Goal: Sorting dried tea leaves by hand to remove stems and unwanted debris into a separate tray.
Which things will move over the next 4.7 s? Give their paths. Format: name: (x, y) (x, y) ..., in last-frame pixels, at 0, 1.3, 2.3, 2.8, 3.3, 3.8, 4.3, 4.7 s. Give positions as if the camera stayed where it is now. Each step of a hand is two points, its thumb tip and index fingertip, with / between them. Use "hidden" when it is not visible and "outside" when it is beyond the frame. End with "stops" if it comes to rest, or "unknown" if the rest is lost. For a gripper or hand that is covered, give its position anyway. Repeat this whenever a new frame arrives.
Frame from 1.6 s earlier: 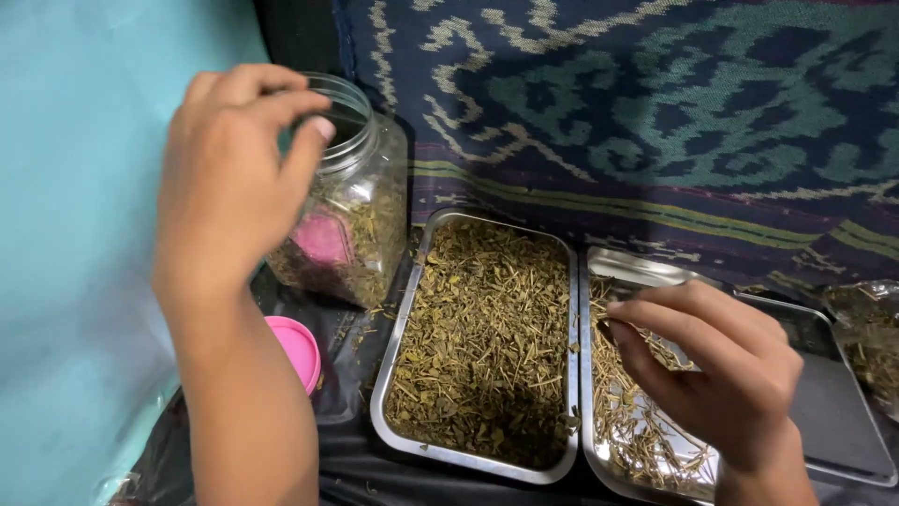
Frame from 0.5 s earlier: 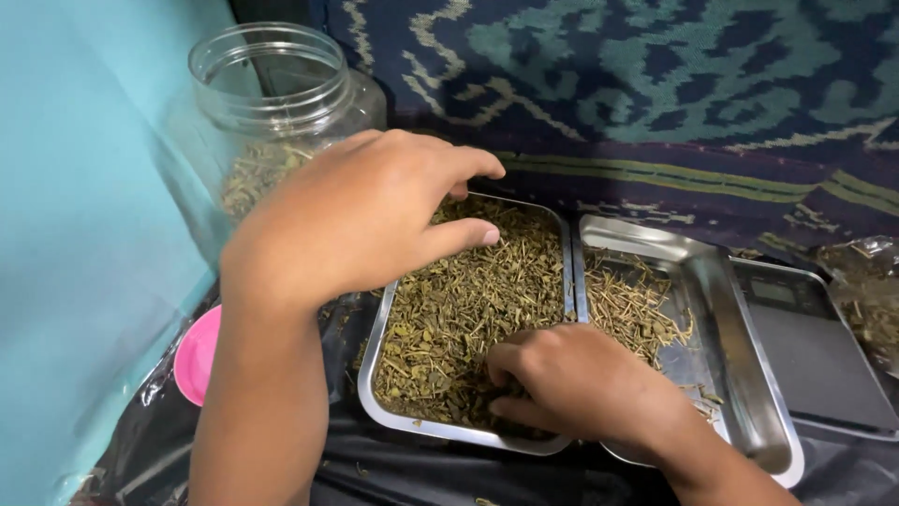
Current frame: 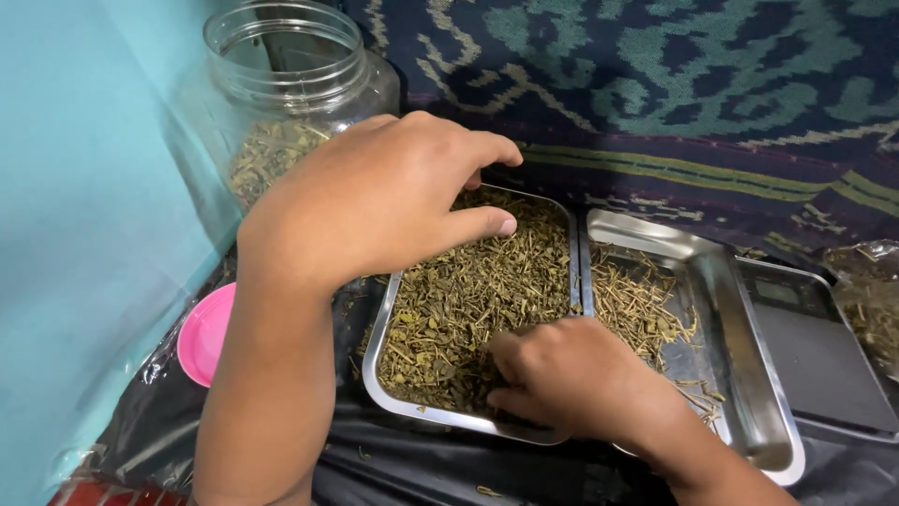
left hand: (504, 221)/(514, 158) (525, 240)/(527, 167) (527, 246)/(533, 171) (540, 265)/(544, 207) (530, 287)/(551, 265) (523, 261)/(530, 274) (526, 260)/(530, 268) (529, 266)/(514, 266)
right hand: (496, 399)/(519, 371) (502, 377)/(517, 364) (554, 382)/(528, 348) (529, 298)/(535, 279) (536, 287)/(541, 270) (536, 282)/(545, 264) (536, 286)/(552, 264) (535, 288)/(551, 281)

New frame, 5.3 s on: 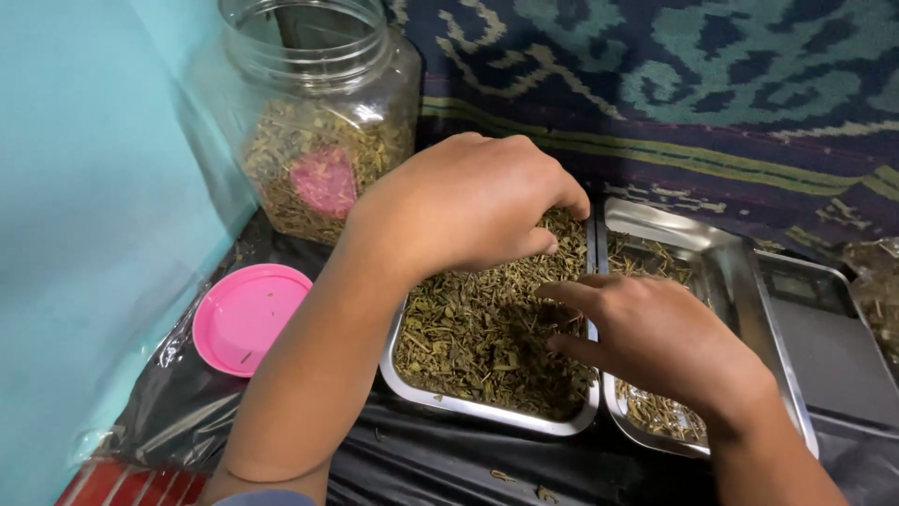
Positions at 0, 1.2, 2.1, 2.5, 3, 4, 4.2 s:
dried tea sprig: hidden hidden (586, 263) (612, 244) (614, 220) hidden hidden
left hand: (548, 243)/(583, 208) (568, 267)/(591, 210) (606, 306)/(573, 282) (601, 244)/(582, 251) (610, 234)/(573, 247) outside (605, 101)/(569, 80)
right hand: (553, 342)/(543, 292) (528, 332)/(550, 345) (582, 283)/(599, 258) (608, 253)/(610, 227) (614, 236)/(624, 235) (578, 282)/(598, 252) (576, 302)/(593, 252)

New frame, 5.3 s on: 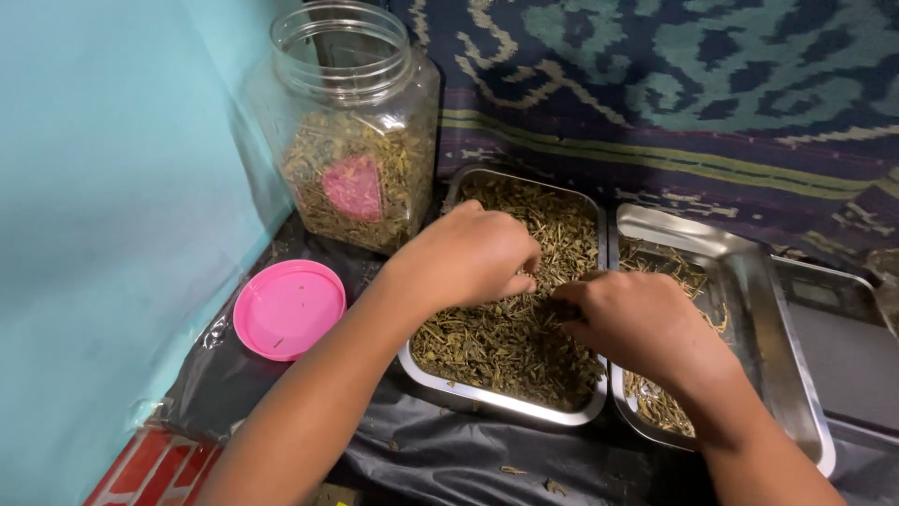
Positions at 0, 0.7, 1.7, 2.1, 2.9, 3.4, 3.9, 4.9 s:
dried tea sprig: hidden (571, 276) (599, 255) (539, 118) hidden hidden hidden hidden
dried tea sprig: hidden hidden hidden hidden hidden (558, 301) (580, 252) hidden
left hand: (535, 287)/(508, 282) (558, 291)/(526, 290) (591, 258)/(591, 248) (531, 101)/(527, 103) (446, 31)/(430, 18) (554, 240)/(557, 233) (573, 257)/(560, 251) (579, 254)/(568, 242)
right hand: (568, 326)/(574, 308) (582, 283)/(588, 280) (605, 262)/(614, 261) (579, 336)/(574, 280) (551, 357)/(539, 307) (559, 311)/(562, 303) (580, 263)/(590, 256) (691, 250)/(707, 220)

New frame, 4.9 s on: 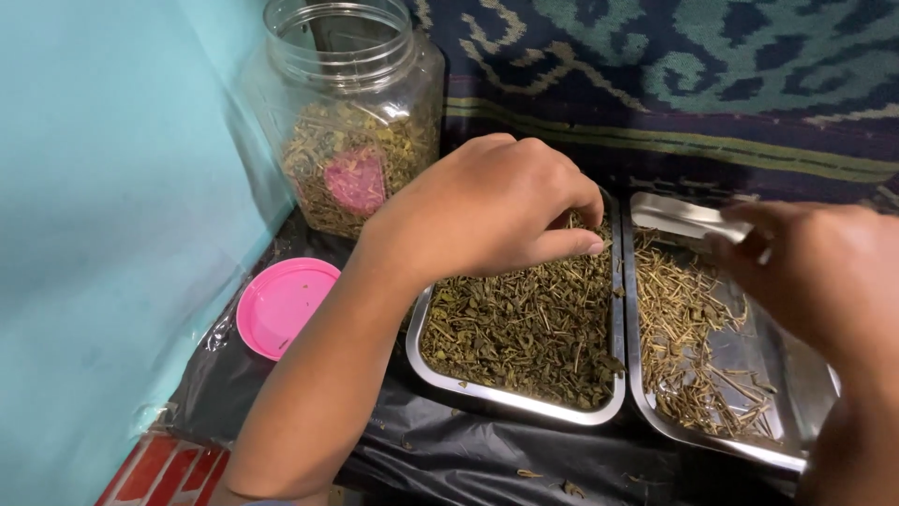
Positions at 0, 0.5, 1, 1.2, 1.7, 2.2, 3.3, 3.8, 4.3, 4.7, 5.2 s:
left hand: (595, 247)/(583, 235) (591, 250)/(580, 232) (588, 257)/(582, 233) (588, 261)/(584, 233) (608, 249)/(554, 257) (593, 261)/(573, 261) (582, 260)/(554, 275) (578, 257)/(543, 270) (580, 256)/(557, 273) (588, 253)/(565, 271) (583, 252)/(567, 265)
right hand: (711, 239)/(728, 207) (533, 371)/(508, 313) (541, 341)/(550, 337) (560, 323)/(558, 308) (586, 271)/(610, 268) (587, 266)/(603, 259) (579, 280)/(616, 287) (584, 273)/(621, 292) (589, 276)/(603, 257) (586, 272)/(613, 268) (596, 272)/(611, 261)

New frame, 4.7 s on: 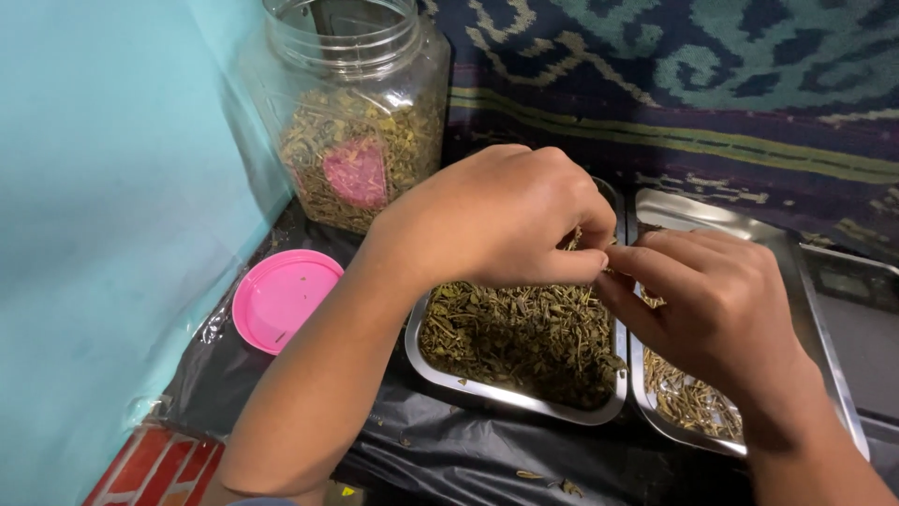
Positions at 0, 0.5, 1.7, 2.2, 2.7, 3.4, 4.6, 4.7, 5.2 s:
dried tea sprig: (608, 261) (605, 257) (602, 260) (627, 282) (628, 268) (625, 253) (573, 177) (603, 219) (637, 255)
left hand: (593, 254)/(569, 271) (588, 253)/(571, 265) (581, 260)/(571, 270) (585, 252)/(573, 266) (577, 237)/(599, 233) (601, 278)/(612, 255) (561, 182)/(563, 173) (581, 218)/(584, 206) (609, 262)/(602, 250)
right hand: (589, 272)/(617, 269) (600, 273)/(616, 262) (609, 265)/(621, 267) (647, 270)/(653, 287) (642, 256)/(655, 273) (628, 257)/(645, 258) (625, 272)/(630, 264) (621, 271)/(629, 244) (632, 269)/(668, 251)

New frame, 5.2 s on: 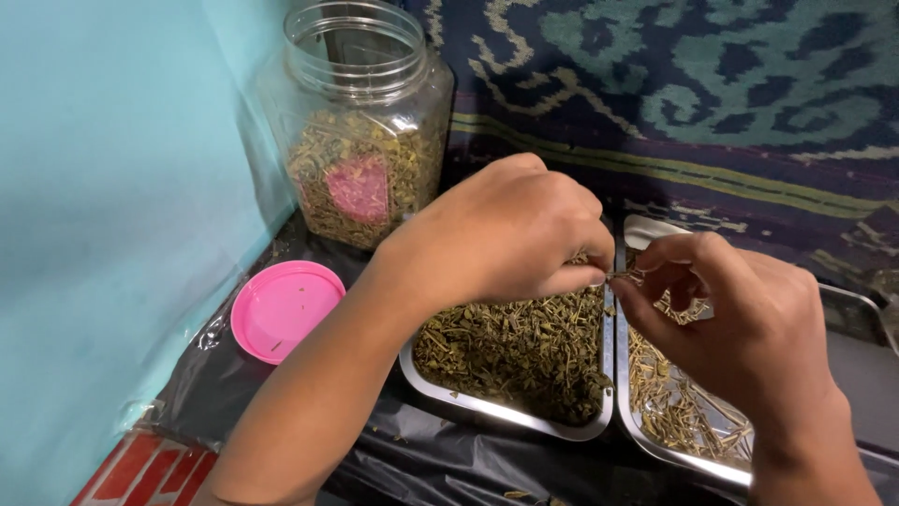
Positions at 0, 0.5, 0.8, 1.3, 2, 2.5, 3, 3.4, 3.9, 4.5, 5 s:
left hand: (596, 281)/(590, 270) (606, 288)/(598, 283) (605, 291)/(591, 279) (614, 301)/(588, 289) (604, 304)/(591, 289) (603, 310)/(594, 287) (594, 312)/(594, 284) (598, 314)/(598, 286) (607, 343)/(619, 294) (658, 329)/(664, 257) (586, 320)/(591, 247)
right hand: (618, 289)/(651, 273) (606, 295)/(625, 284) (620, 294)/(632, 281) (629, 288)/(646, 288) (696, 298)/(691, 288) (660, 320)/(647, 292) (554, 368)/(543, 331) (560, 344)/(568, 341) (622, 335)/(626, 318) (660, 334)/(664, 312) (644, 324)/(651, 305)

